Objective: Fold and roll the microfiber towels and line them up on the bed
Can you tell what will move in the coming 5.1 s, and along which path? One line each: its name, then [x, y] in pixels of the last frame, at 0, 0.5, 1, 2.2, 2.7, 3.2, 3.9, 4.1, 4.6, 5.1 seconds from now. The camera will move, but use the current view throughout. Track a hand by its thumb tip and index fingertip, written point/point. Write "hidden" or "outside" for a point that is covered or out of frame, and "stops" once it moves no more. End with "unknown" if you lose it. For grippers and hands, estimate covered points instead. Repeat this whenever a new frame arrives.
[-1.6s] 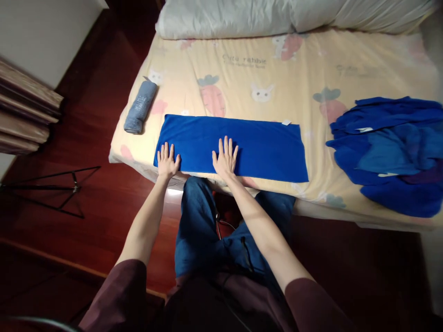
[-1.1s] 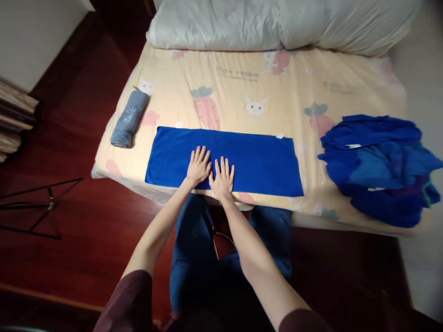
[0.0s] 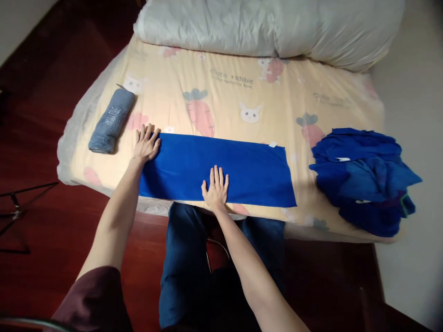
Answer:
left hand: [163, 141]/[159, 131] [164, 167]/[158, 155] [190, 178]/[186, 165] [192, 179]/[189, 164] [192, 179]/[189, 165] [191, 179]/[189, 165] [205, 228]/[209, 216] [209, 221]/[211, 215] [220, 205]/[222, 204] [222, 202]/[220, 206]
right hand: [205, 182]/[211, 167] [205, 182]/[212, 168] [205, 181]/[212, 167] [266, 154]/[275, 145] [270, 157]/[281, 148] [281, 203]/[291, 190] stops

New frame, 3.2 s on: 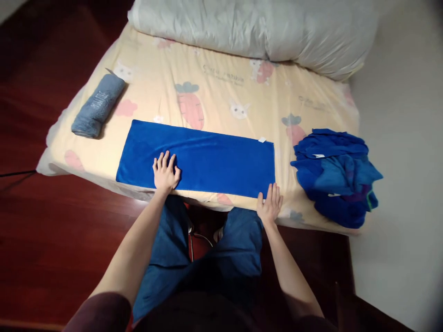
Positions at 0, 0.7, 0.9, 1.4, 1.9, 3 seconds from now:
left hand: [177, 168]/[176, 154] [188, 215]/[193, 205] [191, 208]/[195, 203] [204, 194]/[205, 193] stops
right hand: [262, 195]/[272, 183] [262, 195]/[270, 183] [262, 194]/[271, 184] [263, 195]/[271, 184] [263, 195]/[271, 184] [203, 135]/[207, 132]

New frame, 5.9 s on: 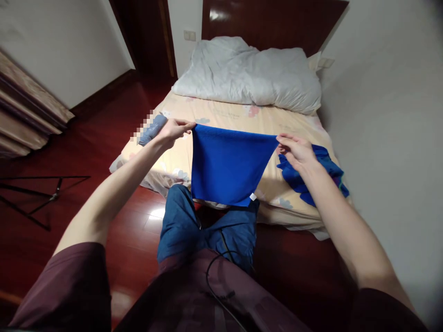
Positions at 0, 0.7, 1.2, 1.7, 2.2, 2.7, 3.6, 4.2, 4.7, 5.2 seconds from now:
blue microfiber towel: [228, 164] [224, 142] [221, 159] [221, 164] [220, 165] [221, 168] [224, 162] stops
left hand: [194, 123]/[190, 128] [197, 147]/[195, 148] [199, 171]/[197, 170] [197, 178]/[194, 177] [203, 153]/[199, 153] [206, 140]/[206, 139] [214, 134]/[213, 133] [221, 157]/[220, 150] [202, 181]/[206, 172] [198, 177]/[206, 174]
right hand: [275, 137]/[281, 136] [252, 159]/[256, 159] [240, 177]/[246, 180] unknown

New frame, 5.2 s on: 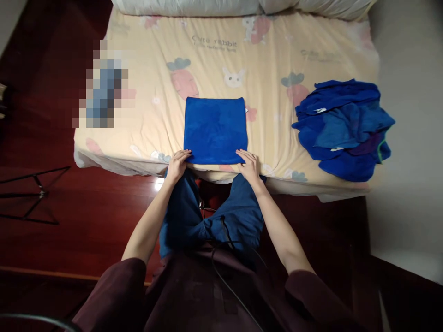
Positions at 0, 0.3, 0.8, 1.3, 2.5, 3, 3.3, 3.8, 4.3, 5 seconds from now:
left hand: [184, 162]/[194, 156] [181, 164]/[190, 157] [182, 165]/[192, 157] [181, 170]/[188, 161] [181, 155]/[182, 156] [181, 154]/[180, 153] [180, 155]/[180, 153] [182, 156]/[184, 154] [183, 156]/[189, 151] [188, 166]/[189, 152]
right hand: [242, 164]/[235, 152] [243, 167]/[236, 158] [243, 169]/[235, 159] [244, 173]/[239, 163] [245, 159]/[245, 159] [244, 156]/[245, 159] [244, 157]/[245, 160] [246, 156]/[246, 157] [246, 156]/[241, 153] [236, 168]/[237, 157]

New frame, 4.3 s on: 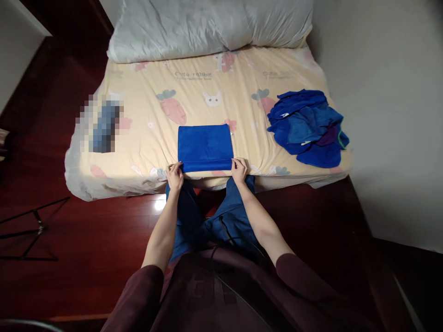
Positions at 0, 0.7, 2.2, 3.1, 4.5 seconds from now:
left hand: [179, 168]/[184, 163] [185, 177]/[184, 164] [178, 165]/[179, 164] [176, 166]/[178, 163] [187, 173]/[184, 159]
right hand: [234, 160]/[230, 159] [228, 172]/[226, 162] [236, 160]/[236, 159] stops

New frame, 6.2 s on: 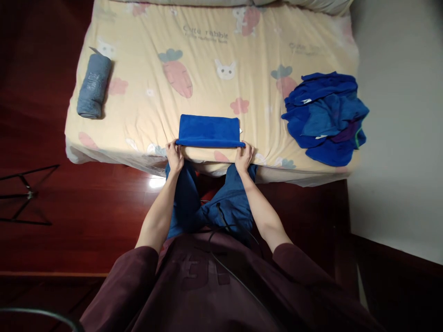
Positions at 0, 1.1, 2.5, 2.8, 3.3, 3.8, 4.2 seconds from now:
blue microfiber towel: [210, 132] [208, 139] [207, 137] [208, 139] [208, 147] stops
left hand: [178, 145]/[179, 140] [173, 143]/[173, 139] [185, 151]/[187, 138] [180, 151]/[181, 140] [175, 143]/[175, 136] stops

